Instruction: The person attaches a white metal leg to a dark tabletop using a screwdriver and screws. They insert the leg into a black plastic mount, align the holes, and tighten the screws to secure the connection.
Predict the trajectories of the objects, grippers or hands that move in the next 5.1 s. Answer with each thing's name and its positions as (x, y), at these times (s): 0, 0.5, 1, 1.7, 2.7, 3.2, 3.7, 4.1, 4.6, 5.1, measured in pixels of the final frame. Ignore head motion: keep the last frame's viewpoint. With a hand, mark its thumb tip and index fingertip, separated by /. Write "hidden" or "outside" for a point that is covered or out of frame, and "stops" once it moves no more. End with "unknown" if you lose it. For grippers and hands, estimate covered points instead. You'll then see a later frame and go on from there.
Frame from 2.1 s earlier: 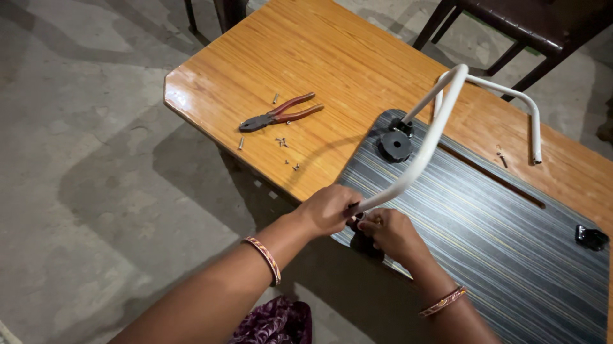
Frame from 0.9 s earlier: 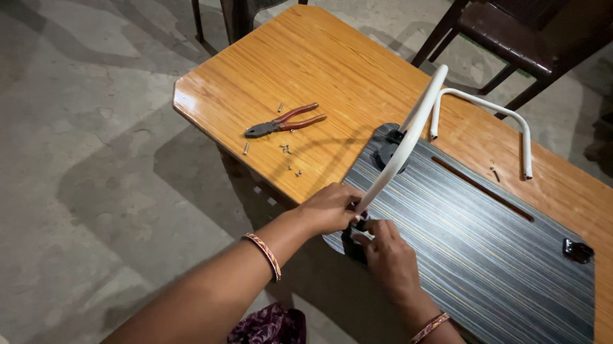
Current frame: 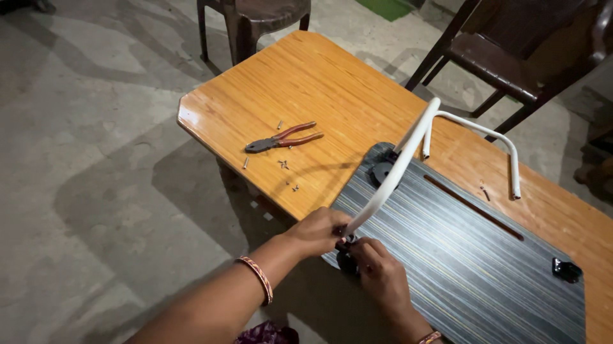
white U-shaped metal leg with black mounts: (404, 161) (402, 168) (396, 161) (394, 164) (390, 166) (392, 165) (379, 155) (368, 150) (368, 148) (376, 155)
left hand: (343, 237)/(349, 235) (342, 237)/(349, 234) (337, 236)/(344, 241) (339, 240)/(346, 240) (340, 242)/(348, 242) (340, 253)/(349, 238) (341, 253)/(350, 236) (337, 251)/(347, 235) stops
right hand: (357, 256)/(354, 250) (356, 254)/(353, 248) (355, 255)/(354, 251) (352, 257)/(352, 253) (352, 260)/(352, 254) (356, 267)/(352, 255) (365, 269)/(352, 253) (363, 263)/(356, 250) (372, 255)/(364, 244) (403, 238)/(405, 227)

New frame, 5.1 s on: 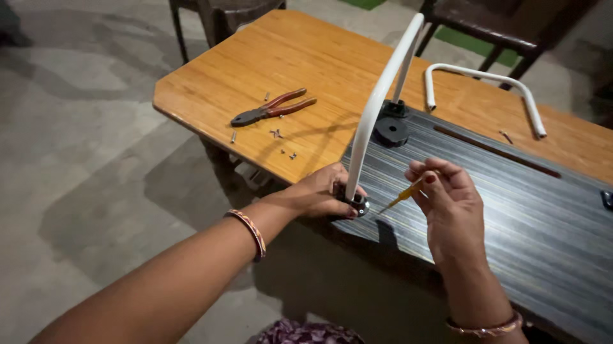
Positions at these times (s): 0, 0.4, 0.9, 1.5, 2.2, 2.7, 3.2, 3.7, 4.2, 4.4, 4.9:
white U-shaped metal leg with black mounts: (379, 94) (391, 107) (394, 104) (394, 104) (395, 104) (395, 105) (395, 103) (383, 104) stops
yellow screwdriver: (404, 195) (389, 214) (387, 211) (386, 208) (382, 208) (376, 209) (377, 209) (376, 207) (376, 205) (375, 206) (372, 210)
small silver screw: (367, 204) (367, 204) (365, 220) (367, 218) (367, 219) (365, 220) (365, 220) hidden hidden hidden hidden
right hand: (429, 176)/(429, 165) (416, 196)/(420, 186) (405, 196)/(410, 186) (405, 193)/(410, 182) (396, 193)/(399, 184) (387, 196)/(386, 189) (389, 195)/(386, 187) (388, 192)/(388, 185) (388, 191)/(387, 183) (385, 193)/(384, 182) (379, 193)/(379, 177)

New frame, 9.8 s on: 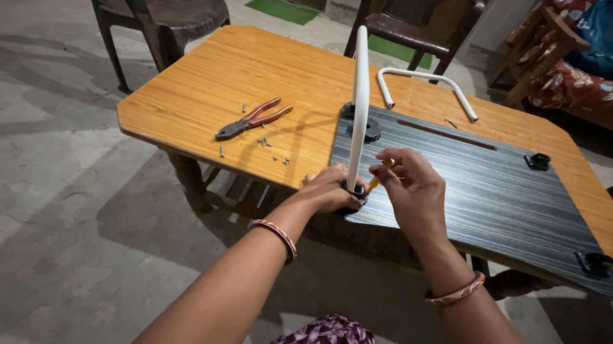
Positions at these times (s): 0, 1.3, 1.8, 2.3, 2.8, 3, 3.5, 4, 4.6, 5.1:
right hand: (378, 168)/(380, 155) (380, 172)/(378, 155) (389, 167)/(387, 157) (383, 168)/(383, 156) (392, 164)/(392, 150) (387, 168)/(384, 154) (388, 166)/(384, 154) (379, 165)/(380, 162) (378, 170)/(379, 157) (383, 170)/(378, 155)

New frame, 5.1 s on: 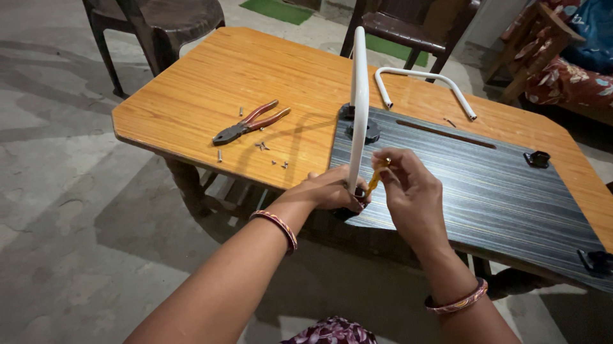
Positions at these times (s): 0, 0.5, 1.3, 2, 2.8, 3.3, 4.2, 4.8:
yellow screwdriver: (375, 178) (377, 181) hidden hidden (382, 200) (383, 200) (385, 202) (381, 207)
left hand: (361, 212)/(362, 204) (358, 212)/(364, 201) (352, 207)/(364, 191) (353, 207)/(362, 188) (355, 209)/(362, 191) (349, 212)/(363, 192) (349, 213)/(358, 195) (349, 213)/(356, 197)
right hand: (381, 172)/(376, 157) (382, 170)/(379, 158) (394, 185)/(384, 183) (364, 203)/(373, 202) (368, 206)/(372, 204) (366, 206)/(368, 208) (365, 206)/(369, 210) (367, 213)/(368, 210)

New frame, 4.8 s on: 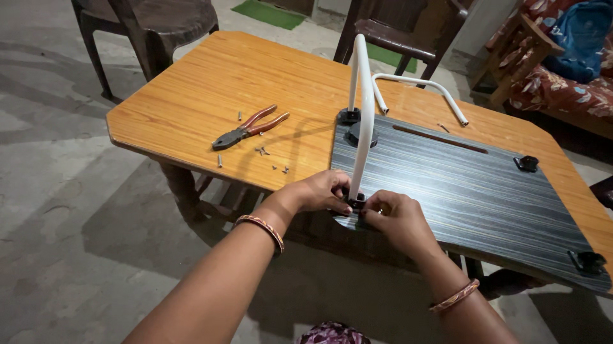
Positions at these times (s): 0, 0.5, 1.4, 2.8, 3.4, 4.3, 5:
white U-shaped metal leg with black mounts: (367, 103) (367, 101) (302, 97) (320, 87) (334, 98) (315, 100) (333, 100)
yellow screwdriver: (381, 209) (384, 211) (406, 230) (398, 205) (397, 204) hidden hidden
left hand: (348, 215)/(356, 199) (350, 215)/(356, 200) (351, 203)/(358, 189) (340, 196)/(348, 183) (350, 205)/(353, 192) (348, 214)/(354, 196) (353, 211)/(360, 192)
right hand: (367, 215)/(368, 212) (363, 211)/(368, 213) (382, 200)/(384, 200) (377, 205)/(379, 205) (374, 204)/(371, 199) (371, 196)/(366, 195) (374, 198)/(370, 193)

